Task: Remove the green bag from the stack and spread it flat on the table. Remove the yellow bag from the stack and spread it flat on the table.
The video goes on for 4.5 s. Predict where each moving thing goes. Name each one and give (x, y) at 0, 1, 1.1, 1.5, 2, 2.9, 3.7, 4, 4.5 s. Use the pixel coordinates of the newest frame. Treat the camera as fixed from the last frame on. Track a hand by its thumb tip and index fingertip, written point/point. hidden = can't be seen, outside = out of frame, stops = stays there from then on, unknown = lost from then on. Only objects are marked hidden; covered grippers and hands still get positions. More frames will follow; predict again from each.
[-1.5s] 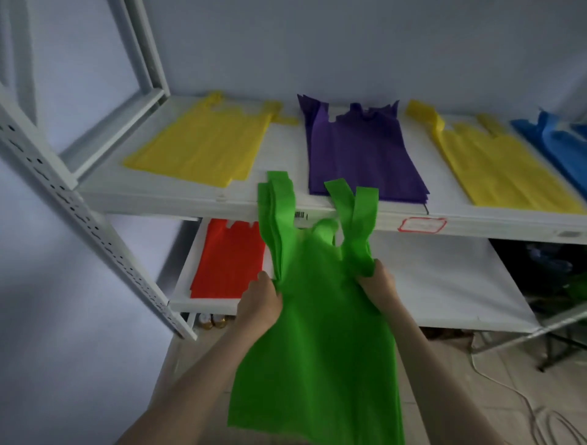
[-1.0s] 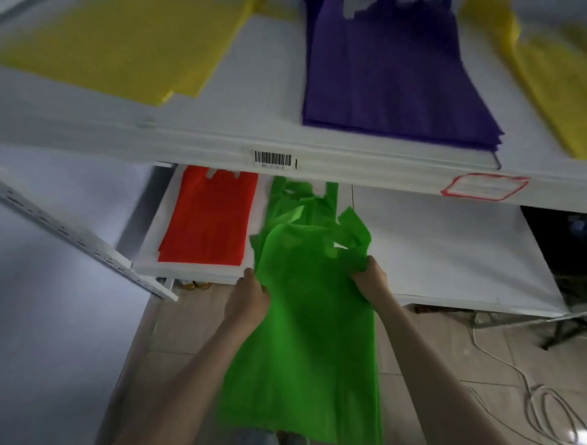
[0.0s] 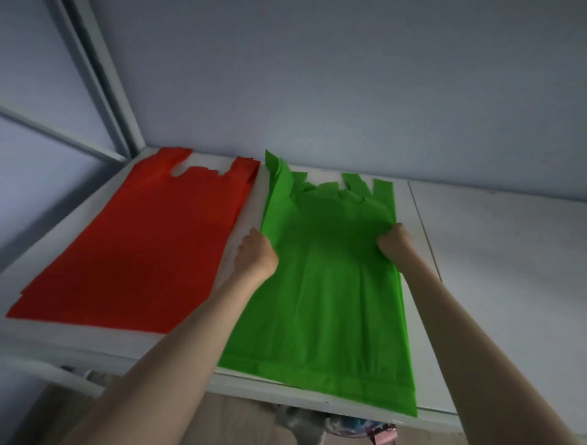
green fabric bag: (325, 280) (324, 181) (324, 181) (324, 181) (324, 181) (324, 181) (324, 181) (324, 181) hidden

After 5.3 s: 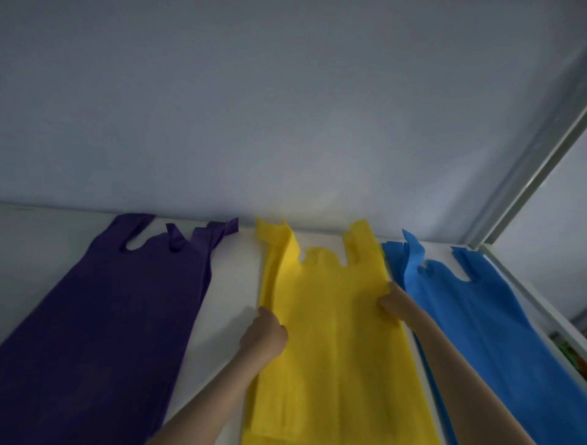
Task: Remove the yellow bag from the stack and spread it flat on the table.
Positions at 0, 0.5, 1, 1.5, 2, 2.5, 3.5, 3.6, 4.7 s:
yellow fabric bag: (332, 344) (323, 341) (322, 336) (319, 336) (317, 340) (317, 341) (319, 341) (318, 341) (321, 335)
left hand: (276, 321)/(257, 303) (270, 324)/(257, 317) (273, 325)/(255, 309) (275, 269)/(258, 265) (296, 239)/(279, 240) (269, 248)/(252, 243) (266, 268)/(255, 266) (270, 280)/(252, 272) (263, 306)/(249, 293)
right hand: (381, 299)/(384, 290) (371, 297)/(372, 290) (365, 260)/(367, 263) (375, 278)/(378, 267) (371, 316)/(385, 307) (371, 314)/(384, 301) (377, 315)/(386, 306) (377, 319)/(386, 307) (397, 386)/(406, 369)

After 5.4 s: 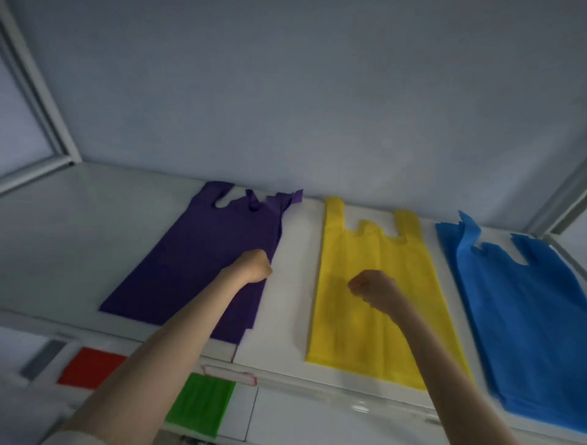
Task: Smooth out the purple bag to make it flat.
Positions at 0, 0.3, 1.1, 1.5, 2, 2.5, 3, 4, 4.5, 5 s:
purple fabric bag: (211, 261) (211, 261) (226, 259) (226, 254) (227, 259) (225, 260) (224, 261) (226, 261) (223, 268) (222, 267)
left hand: (266, 266)/(267, 272) (181, 223)/(180, 220) (190, 241)/(189, 228) (190, 240)/(189, 227) (189, 240)/(189, 227) (189, 241)/(188, 227) (190, 240)/(188, 227) (195, 227)/(194, 215) (207, 200)/(188, 201) (206, 201)/(201, 198)
right hand: (351, 284)/(351, 285) (284, 222)/(285, 219) (268, 201)/(282, 217) (272, 193)/(274, 194) (269, 209)/(292, 218) (273, 209)/(277, 224) (268, 216)/(275, 230) (277, 220)/(289, 214) (266, 246)/(290, 248) (265, 252)/(283, 249)

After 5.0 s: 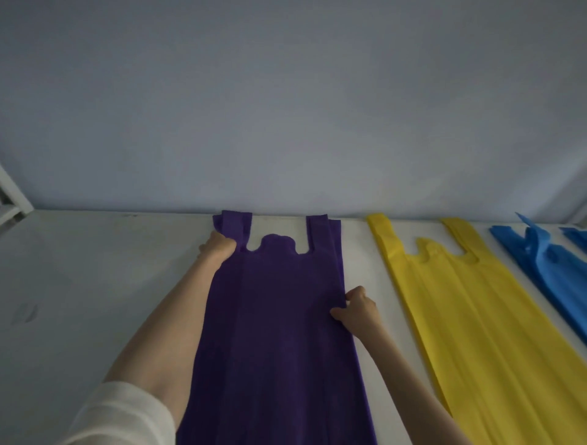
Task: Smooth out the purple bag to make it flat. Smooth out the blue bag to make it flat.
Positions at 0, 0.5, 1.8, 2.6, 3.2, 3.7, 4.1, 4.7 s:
purple fabric bag: (273, 330) (278, 325) (269, 358) (281, 367) (485, 255) stops
blue fabric bag: (559, 280) (559, 280) (559, 280) (559, 280) (559, 280) (559, 280) outside outside
left hand: (230, 246)/(218, 239) (250, 236)/(218, 233) (204, 343)/(181, 337) (193, 359)/(176, 363) (372, 312)/(355, 321) outside/(572, 296) (585, 297)/(561, 296) (552, 233)/(522, 239)
right hand: (335, 308)/(349, 296) (333, 304)/(347, 289) (341, 380)/(356, 341) (357, 411)/(352, 398) outside outside outside outside

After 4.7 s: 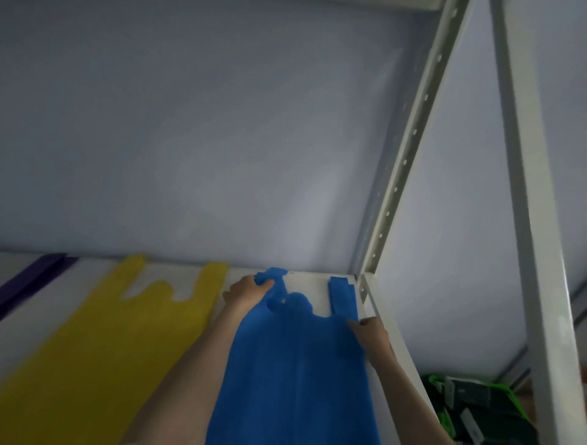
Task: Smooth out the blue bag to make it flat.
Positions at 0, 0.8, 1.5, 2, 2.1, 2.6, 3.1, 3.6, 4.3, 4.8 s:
blue fabric bag: (295, 384) (295, 391) (289, 392) (286, 396) (286, 392) (287, 395) (288, 414) (287, 424) (288, 433) (289, 441)
left hand: (270, 281)/(257, 286) (251, 283)/(241, 274) (261, 289)/(248, 300) (261, 294)/(263, 284) (257, 293)/(259, 275) (242, 296)/(230, 291) (238, 330)/(216, 321) (223, 377)/(200, 363) outside outside
right hand: (351, 323)/(363, 331) (354, 385)/(364, 368) (350, 409)/(366, 380) (349, 413)/(367, 386) (348, 413)/(365, 385) (349, 413)/(365, 384) (357, 430)/(376, 404) outside outside outside

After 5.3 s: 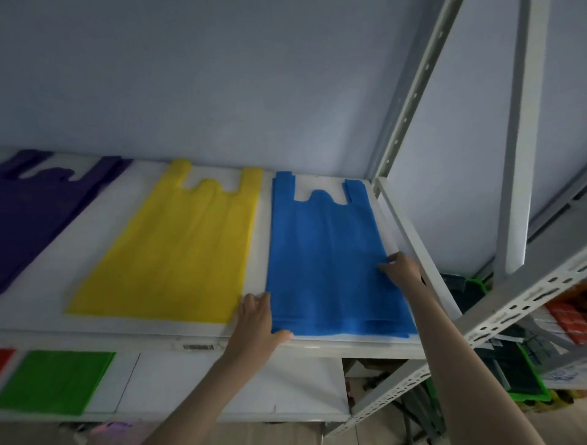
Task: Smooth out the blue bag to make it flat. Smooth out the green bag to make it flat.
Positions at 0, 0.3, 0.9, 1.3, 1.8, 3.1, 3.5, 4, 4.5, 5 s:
green fabric bag: (57, 377) (57, 377) (57, 377) (57, 377) (57, 377) (57, 377) (54, 363) (56, 357) (55, 357) (63, 356)
left hand: (292, 323)/(277, 292) (281, 313)/(270, 281) (234, 312)/(245, 299) (153, 306)/(166, 291) outside (25, 391)/(19, 377) (29, 374)/(24, 369) (35, 369)/(31, 364) (35, 370)/(31, 365) (35, 390)/(24, 385)
right hand: (381, 263)/(388, 262) (378, 266)/(387, 255) (381, 273)/(382, 259) (288, 299)/(285, 284) (127, 384)/(128, 375) (123, 324)/(130, 325) (124, 304)/(140, 308) (128, 302)/(130, 286) (115, 295)/(147, 277) (128, 292)/(132, 298)

